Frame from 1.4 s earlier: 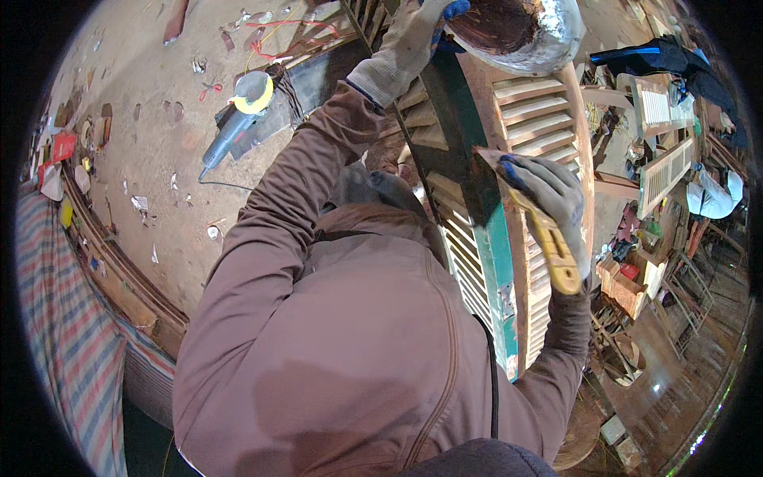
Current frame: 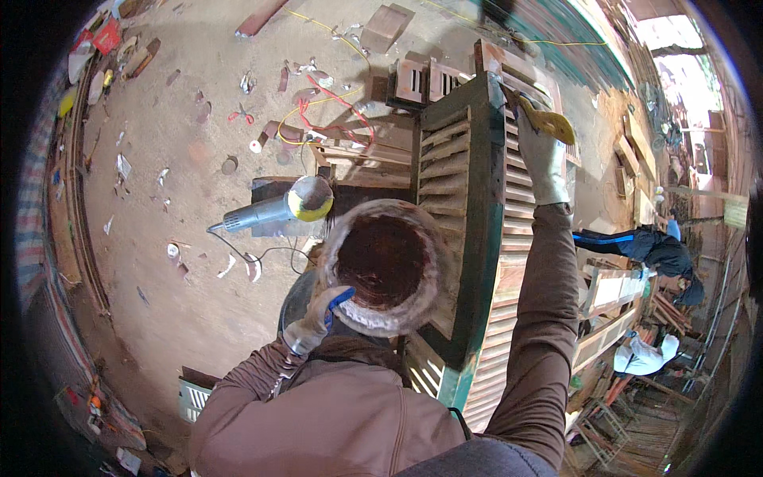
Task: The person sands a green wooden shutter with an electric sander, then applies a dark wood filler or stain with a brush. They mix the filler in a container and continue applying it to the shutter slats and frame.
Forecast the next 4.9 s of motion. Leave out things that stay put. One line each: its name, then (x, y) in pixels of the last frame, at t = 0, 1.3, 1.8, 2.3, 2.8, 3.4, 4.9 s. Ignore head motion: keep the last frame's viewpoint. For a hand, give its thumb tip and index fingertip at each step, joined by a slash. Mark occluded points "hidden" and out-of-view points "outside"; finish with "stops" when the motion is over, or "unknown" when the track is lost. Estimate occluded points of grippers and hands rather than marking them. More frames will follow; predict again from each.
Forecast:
plastic bowl of brown filler: (385, 267) (377, 254) (365, 250) (364, 251) (354, 252) (397, 182) hidden
yellow-handled putty knife: (536, 114) (536, 108) (534, 101) (527, 102) (527, 123) (541, 422) (390, 470)
left hand: (339, 304)/(344, 287) (336, 290)/(343, 272) (331, 283)/(332, 269) (321, 280)/(328, 269) (307, 278)/(317, 268) (312, 197)/(335, 187) (247, 216)/(251, 192)
right hand: (518, 109)/(519, 104) (527, 105)/(523, 94) (526, 101)/(518, 90) (522, 105)/(521, 99) (519, 122)/(523, 119) (534, 411)/(541, 402) (391, 464)/(404, 459)

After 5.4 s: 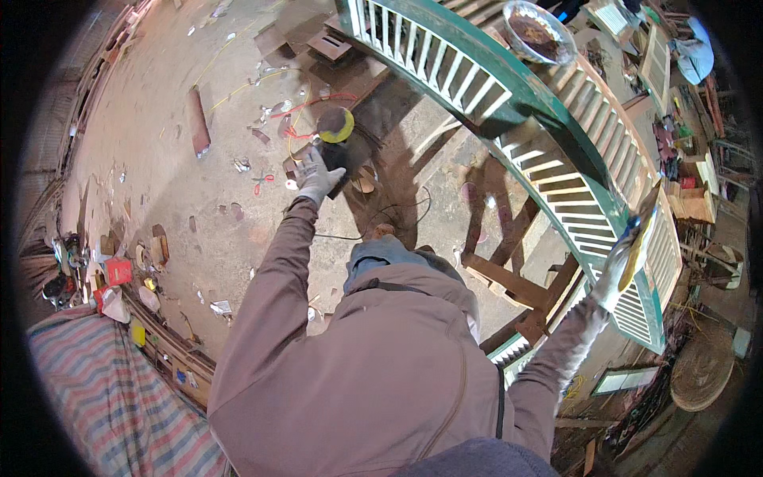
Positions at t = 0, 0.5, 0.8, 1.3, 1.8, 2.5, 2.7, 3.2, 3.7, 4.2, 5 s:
plastic bowl of brown filler: (538, 33) (538, 33) (538, 33) (538, 33) (538, 33) (538, 33) (538, 33) (538, 33) (540, 43) (543, 52) (577, 284)
yellow-handled putty knife: (640, 236) (633, 206) (642, 248) (556, 303) (497, 329) (512, 369) (523, 363) (557, 343) (496, 392) (447, 426) (531, 361)
electric sander with yellow pad: (328, 149) (327, 152) (339, 176) (276, 241) (271, 210) (370, 130) (348, 152) (348, 136) (375, 114) (372, 118) (368, 124)
green louvered wooden shutter: (542, 149) (532, 146) (548, 162) (497, 176) (472, 202) (466, 201) (473, 205) (611, 369) stops
left hand: (340, 172)/(309, 149) (338, 175)/(321, 158) (343, 195)/(334, 188) (293, 244)/(287, 243) (285, 217)/(280, 214) (378, 155)/(359, 141) (358, 176)/(336, 164) (352, 158)/(335, 144) (389, 130)/(368, 96) (527, 43)/(526, 48) (519, 263)/(539, 237)
right hand: (633, 224)/(641, 215) (621, 196)/(627, 194) (629, 228)/(635, 230) (584, 310)/(590, 309) (522, 314)/(524, 310) (529, 322)/(533, 331) (529, 329)/(539, 339) (552, 307)/(556, 302) (502, 377)/(500, 368) (447, 415)/(450, 408) (541, 342)/(567, 334)

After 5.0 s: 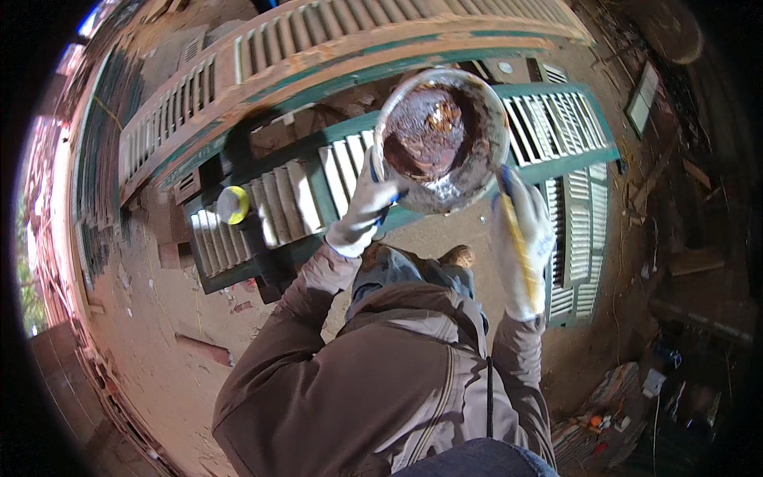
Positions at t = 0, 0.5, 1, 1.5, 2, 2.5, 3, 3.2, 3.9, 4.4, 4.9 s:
plastic bowl of brown filler: (440, 140) (601, 213) (617, 191) (574, 127) (551, 115) (541, 120) (547, 118) (542, 119) (546, 118) (543, 119) (536, 122)
yellow-handled putty knife: (513, 227) (552, 243) (615, 217) (626, 193) (599, 182) (612, 181) (616, 170) (612, 175) (613, 170) (618, 172) (619, 166)
left hand: (408, 181)/(400, 144) (548, 242)/(541, 192) (575, 212)/(570, 172) (521, 137)/(525, 141) (514, 139)/(514, 138) (506, 143)/(503, 142) (518, 144)/(509, 140) (511, 145)/(505, 142) (516, 146)/(508, 141) (509, 146)/(506, 141) (501, 147)/(496, 144)
right hand: (502, 202)/(507, 170) (565, 235)/(566, 216) (603, 218)/(596, 211) (619, 182)/(622, 175) (601, 177)/(600, 167) (609, 172)/(608, 163) (612, 164)/(612, 155) (608, 166)/(609, 157) (611, 163)/(612, 155) stops

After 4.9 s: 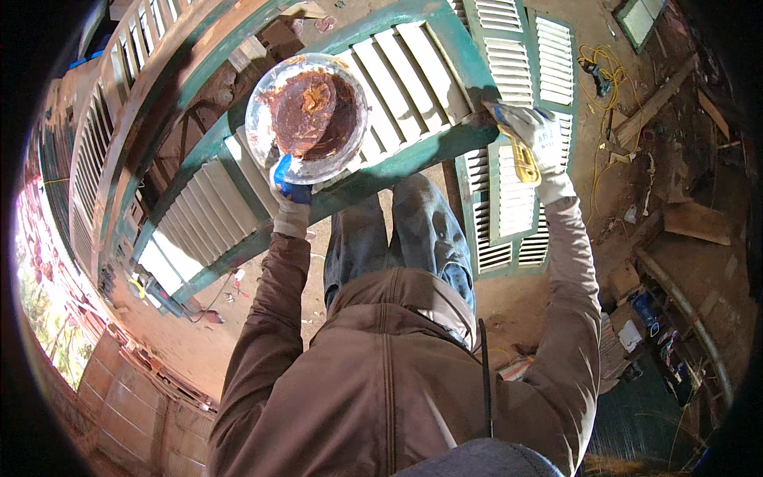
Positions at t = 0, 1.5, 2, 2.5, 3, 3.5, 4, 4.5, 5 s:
plastic bowl of brown filler: (308, 119) (313, 114) (313, 114) (318, 111) (338, 107) (373, 113) (368, 133) (351, 110) (280, 108)
yellow-handled putty knife: (515, 143) (494, 110) (450, 125) (491, 145) (542, 146) (415, 125) (451, 125) (522, 127) (479, 106)
left hand: (272, 174)/(284, 153) (285, 160)/(289, 149) (284, 163)/(291, 148) (285, 160)/(296, 148) (316, 168)/(315, 151) (352, 173)/(308, 126) (342, 184)/(306, 126) (321, 153)/(303, 125) (262, 161)/(267, 150)
right hand: (505, 135)/(502, 117) (501, 103)/(507, 81) (466, 118)/(475, 99) (494, 158)/(496, 152) (511, 134)/(520, 123) (390, 120)/(395, 104) (407, 138)/(410, 129) (487, 120)/(488, 109) (481, 103)/(476, 85)

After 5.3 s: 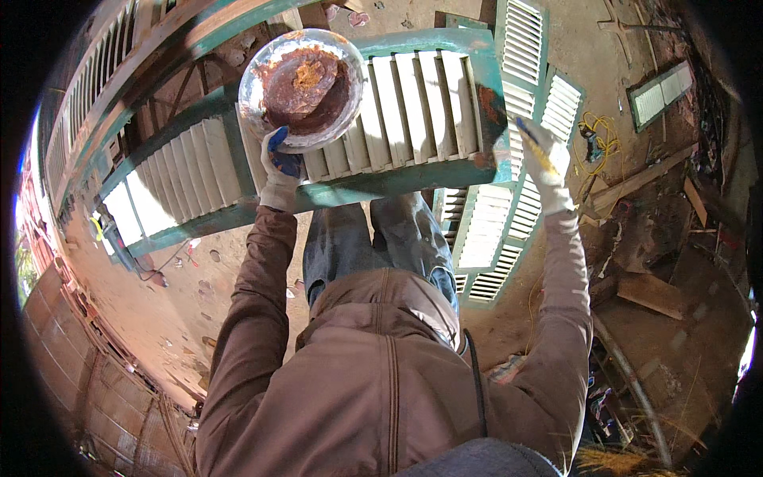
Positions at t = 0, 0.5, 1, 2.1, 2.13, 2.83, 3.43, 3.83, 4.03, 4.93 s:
yellow-handled putty knife: (531, 141) (520, 132) (523, 99) (516, 131) (517, 133) (513, 99) (516, 73) (515, 82) (510, 64) (516, 147)
right hand: (519, 133)/(517, 120) (511, 131)/(499, 120) (510, 99)/(506, 86) (507, 116)/(493, 107) (508, 123)/(494, 115) (507, 92)/(495, 81) (508, 67)/(501, 56) (503, 77)/(494, 65) (499, 64)/(493, 54) (496, 142)/(494, 130)

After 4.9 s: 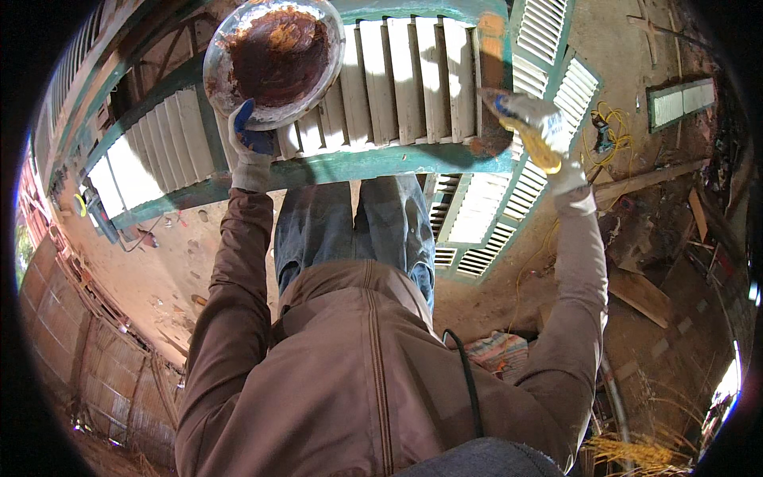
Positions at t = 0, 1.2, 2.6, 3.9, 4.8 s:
plastic bowl of brown filler: (274, 60) (278, 57) (287, 68) (177, 305) (118, 286)
yellow-handled putty knife: (522, 131) (537, 47) (535, 71) (179, 317) (116, 299)
left hand: (240, 121)/(246, 103) (238, 113)/(252, 97) (258, 124)/(274, 111) (186, 313)/(189, 308) (128, 300)/(127, 296)
right hand: (501, 123)/(499, 110) (524, 46)/(521, 34) (508, 74)/(506, 54) (183, 317)/(175, 319) (114, 298)/(112, 296)

